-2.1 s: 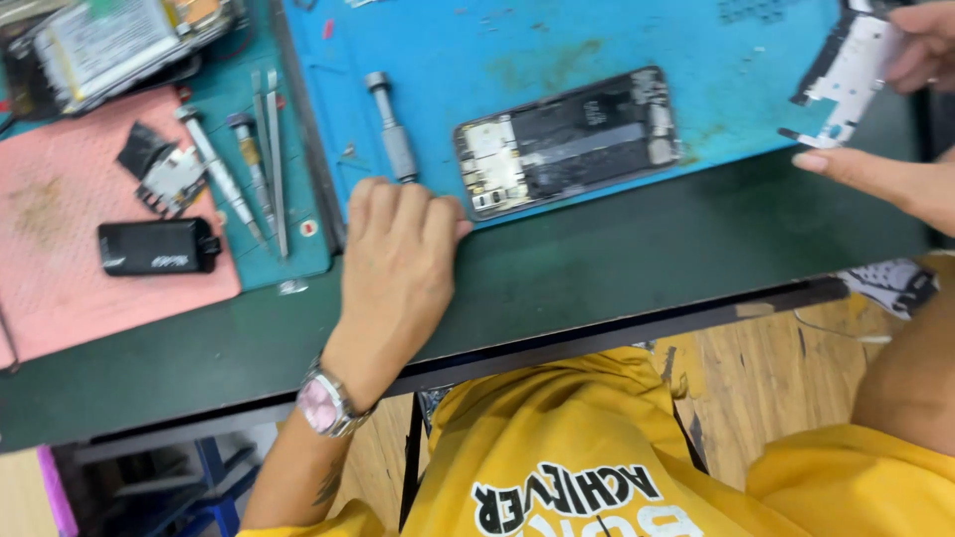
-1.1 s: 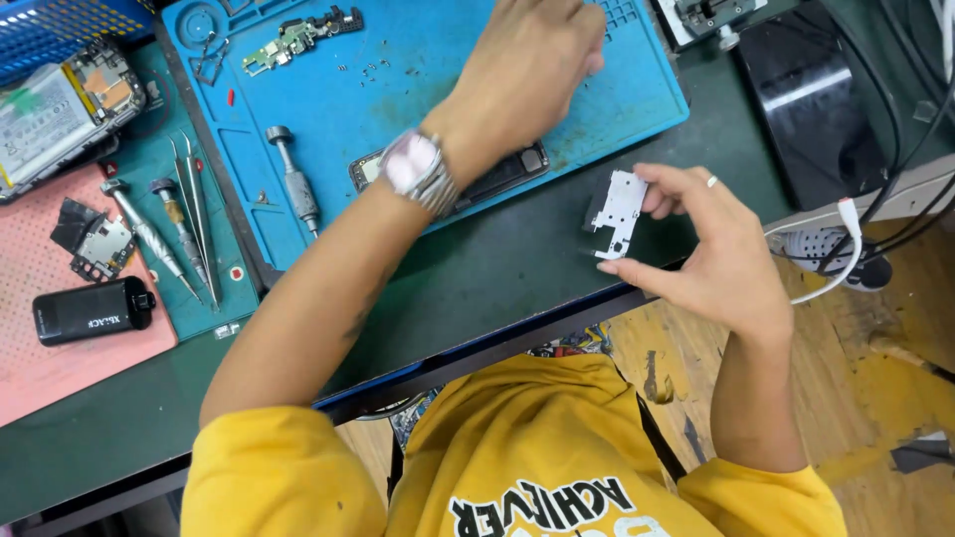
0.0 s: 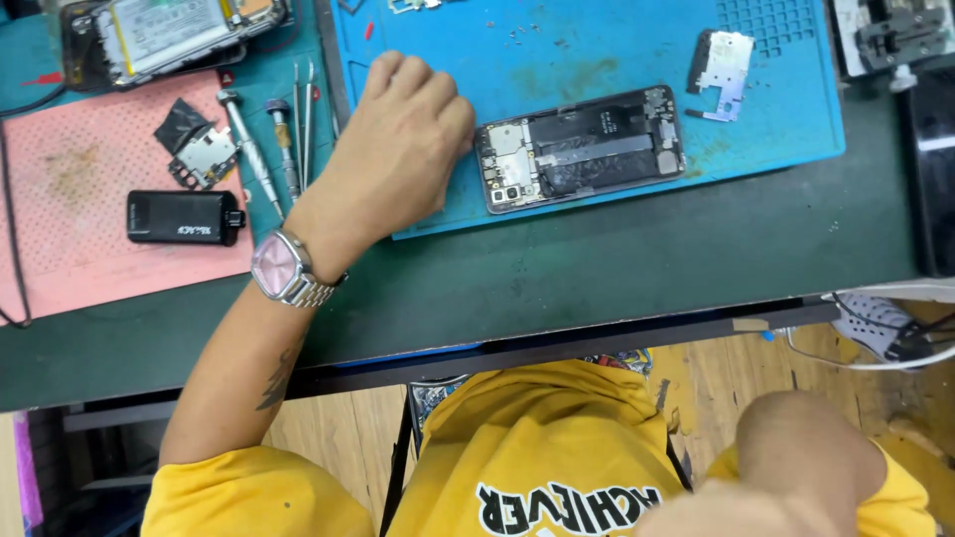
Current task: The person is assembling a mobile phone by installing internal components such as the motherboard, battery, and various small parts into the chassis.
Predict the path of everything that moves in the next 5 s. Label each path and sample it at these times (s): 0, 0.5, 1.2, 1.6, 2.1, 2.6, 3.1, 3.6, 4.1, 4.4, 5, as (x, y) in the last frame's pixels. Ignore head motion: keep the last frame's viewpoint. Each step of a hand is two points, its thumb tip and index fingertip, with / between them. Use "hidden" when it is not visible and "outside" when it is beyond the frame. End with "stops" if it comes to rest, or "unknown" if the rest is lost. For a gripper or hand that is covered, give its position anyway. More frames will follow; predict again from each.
left hand: (464, 124)/(450, 132) (481, 127)/(472, 125) (485, 165)/(484, 153) (477, 160)/(473, 145) (485, 174)/(471, 160) (485, 172)/(476, 162) (494, 188)/(494, 179) (492, 194)/(494, 185) (567, 281)/(552, 270) (618, 297)/(591, 295) (618, 316)/(599, 310)
right hand: (309, 524)/(412, 388) (604, 321)/(678, 343) (636, 247)/(660, 265) (539, 261)/(542, 234) (535, 180)/(537, 169) (590, 180)/(566, 173) (556, 188)/(544, 179) (555, 175)/(558, 178) (576, 273)/(569, 277) (623, 288)/(617, 291) (819, 25)/(809, 35)

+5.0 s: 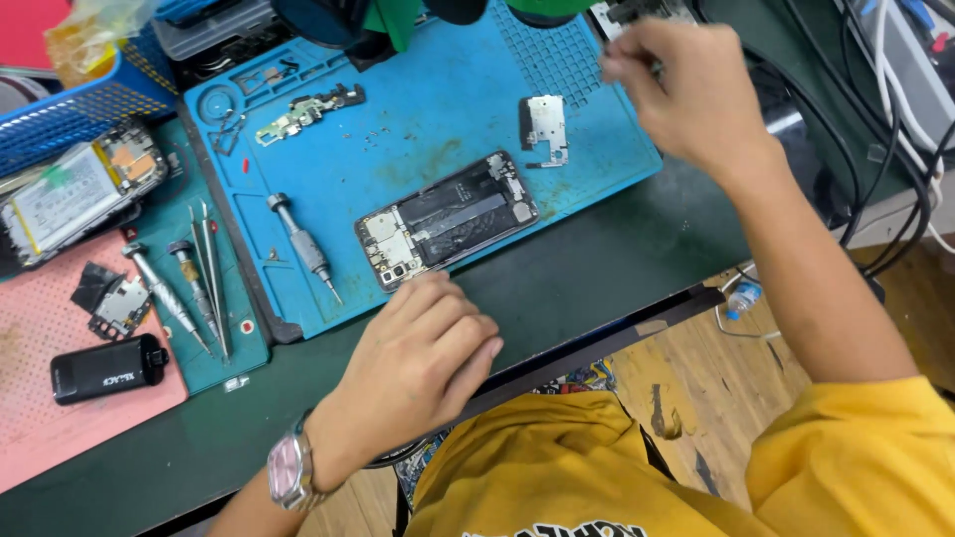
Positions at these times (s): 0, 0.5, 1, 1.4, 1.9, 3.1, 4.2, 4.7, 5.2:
left hand: (502, 342)/(489, 340) (371, 339)/(364, 335) (313, 244)/(311, 240) (317, 249)/(311, 243) (412, 239)/(402, 205) (407, 360)/(428, 332) (267, 208)/(264, 185) (273, 207)/(273, 183) (267, 205)/(265, 181)
right hand: (616, 59)/(614, 67) outside/(552, 7) outside/(546, 4) outside/(529, 9) (472, 184)/(480, 202) (500, 326)/(485, 322) unknown

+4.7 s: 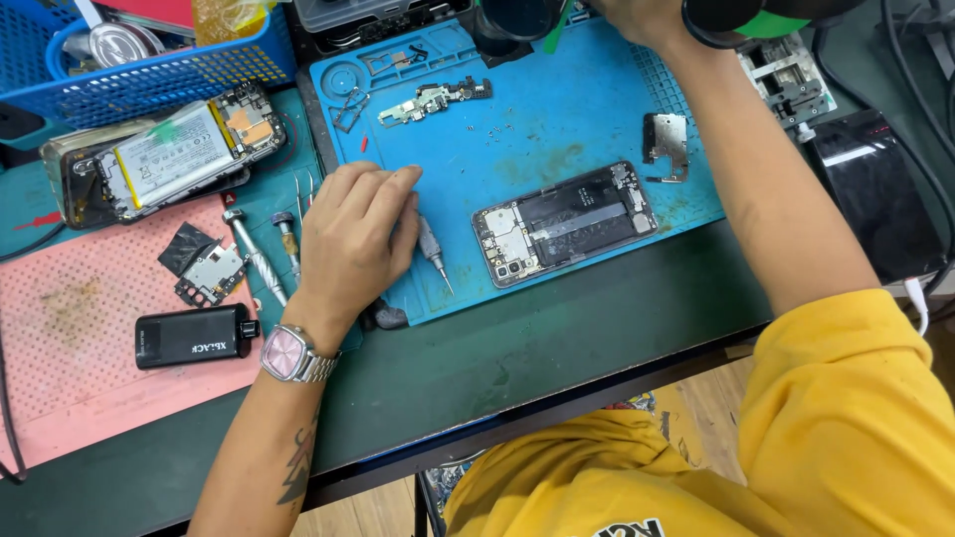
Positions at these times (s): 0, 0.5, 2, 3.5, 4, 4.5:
left hand: (410, 191)/(420, 168) (410, 189)/(415, 165) (416, 196)/(416, 171) (455, 223)/(439, 202) (456, 224)/(440, 202) (470, 229)/(444, 193)

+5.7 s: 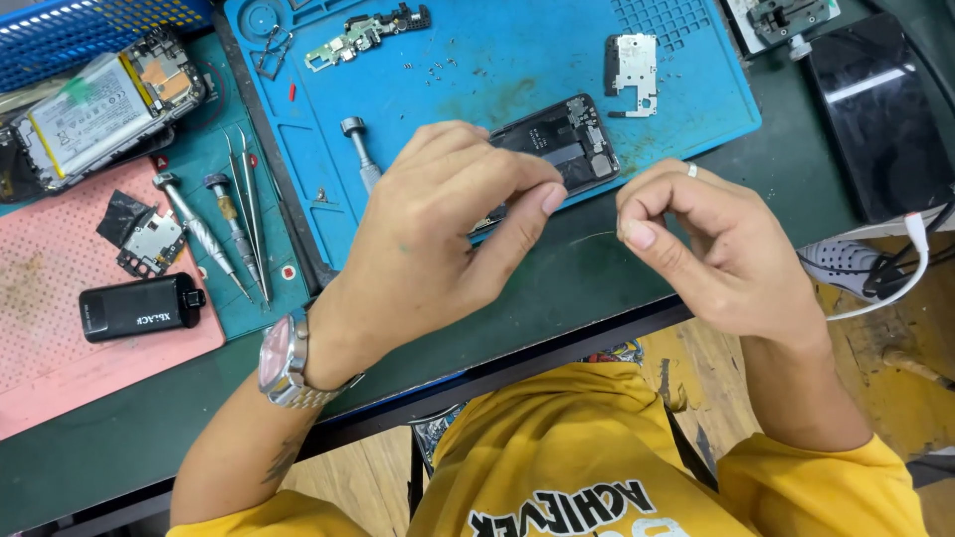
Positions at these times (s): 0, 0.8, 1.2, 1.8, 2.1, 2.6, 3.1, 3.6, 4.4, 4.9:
opened phone chassis: (549, 149) (549, 149) (549, 149) (549, 149) (549, 149) (549, 149) (549, 149) (549, 149) (549, 149) (532, 165)
thin solder wire: (594, 236) (577, 238) (574, 258) (548, 250) (547, 256) (544, 254) hidden hidden hidden hidden
left hand: (555, 193)/(551, 199) (529, 389)/(491, 385) (558, 283)/(534, 300) (534, 268)/(532, 276) (539, 272)/(539, 278) (543, 272)/(540, 282) (559, 286)/(540, 300) (518, 274)/(499, 293) (521, 254)/(501, 261) (523, 237)/(512, 128)
right hand: (629, 228)/(632, 243) (631, 217)/(638, 234) (600, 245)/(604, 253) (565, 269)/(552, 221) (564, 267)/(554, 252) (564, 240)/(555, 256) (592, 227)/(583, 240) (654, 189)/(649, 207) (591, 273)/(584, 277) (641, 240)/(637, 246)

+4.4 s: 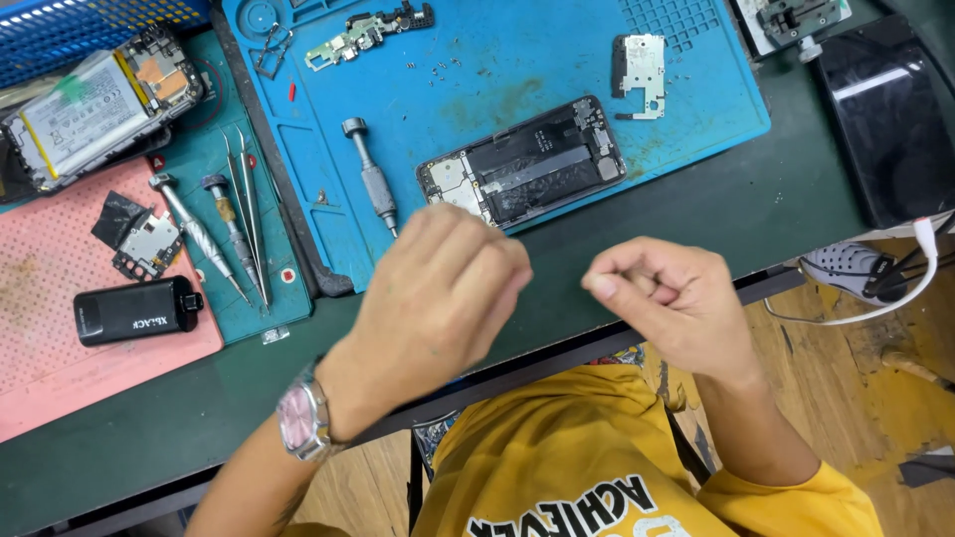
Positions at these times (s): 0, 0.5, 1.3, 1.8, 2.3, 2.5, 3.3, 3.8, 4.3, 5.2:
opened phone chassis: (521, 167) (536, 170) (378, 156) outside outside outside (4, 314) stops
motherboard cover with black flap: (137, 236) (137, 236) (137, 236) (137, 236) (137, 236) (137, 236) (97, 192) (257, 169) (455, 146) (324, 92)
left hand: (529, 263)/(509, 270) (528, 242)/(518, 132) (387, 237)/(338, 101) outside (39, 322)/outside (30, 310)/outside (63, 207)/(58, 229) (197, 154)/(206, 153) (406, 146)/(414, 95) (339, 151)/(266, 59)
right hand: (598, 280)/(590, 283) (648, 246)/(644, 252) (654, 248)/(650, 247) (656, 233)/(654, 234) (606, 182)/(610, 174) (563, 115)/(576, 113) (509, 108)/(518, 100) (486, 96)/(481, 76) (476, 130)/(468, 127) (493, 130)/(489, 145)

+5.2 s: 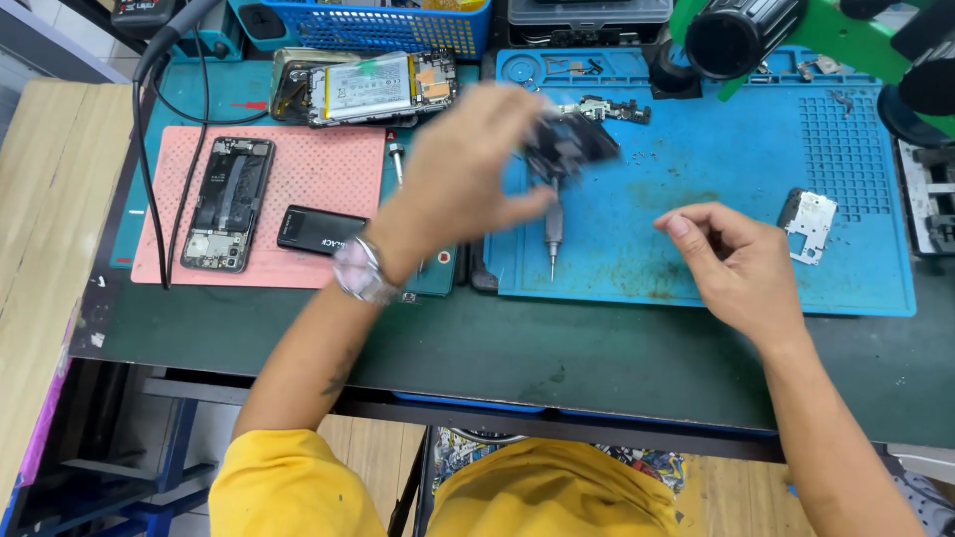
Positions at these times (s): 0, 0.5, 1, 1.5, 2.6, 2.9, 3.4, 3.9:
silver metal cover plate: (807, 224) (807, 224) (813, 206) (891, 197) (526, 412) (507, 415) (478, 420) (453, 424)
motherboard cover with black flap: (567, 145) (374, 77) (379, 83) stops
dark desk drawer: (515, 422) (515, 422) (515, 422) (515, 422) (518, 415) (509, 448) (505, 519) (505, 524)
left hand: (550, 189)/(547, 109) (403, 92)/(347, 56) (406, 73)/(372, 17) (483, 129)/(485, 104) (506, 439)/(512, 426) (469, 424)/(476, 421) (497, 464)/(496, 428) outside/(464, 428)
right hand: (674, 222)/(660, 232) (707, 213)/(702, 192) (795, 254)/(811, 164) (914, 179)/(915, 177) (589, 443)/(589, 418) (583, 486)/(586, 464) outside/(591, 522) outside/(623, 461)

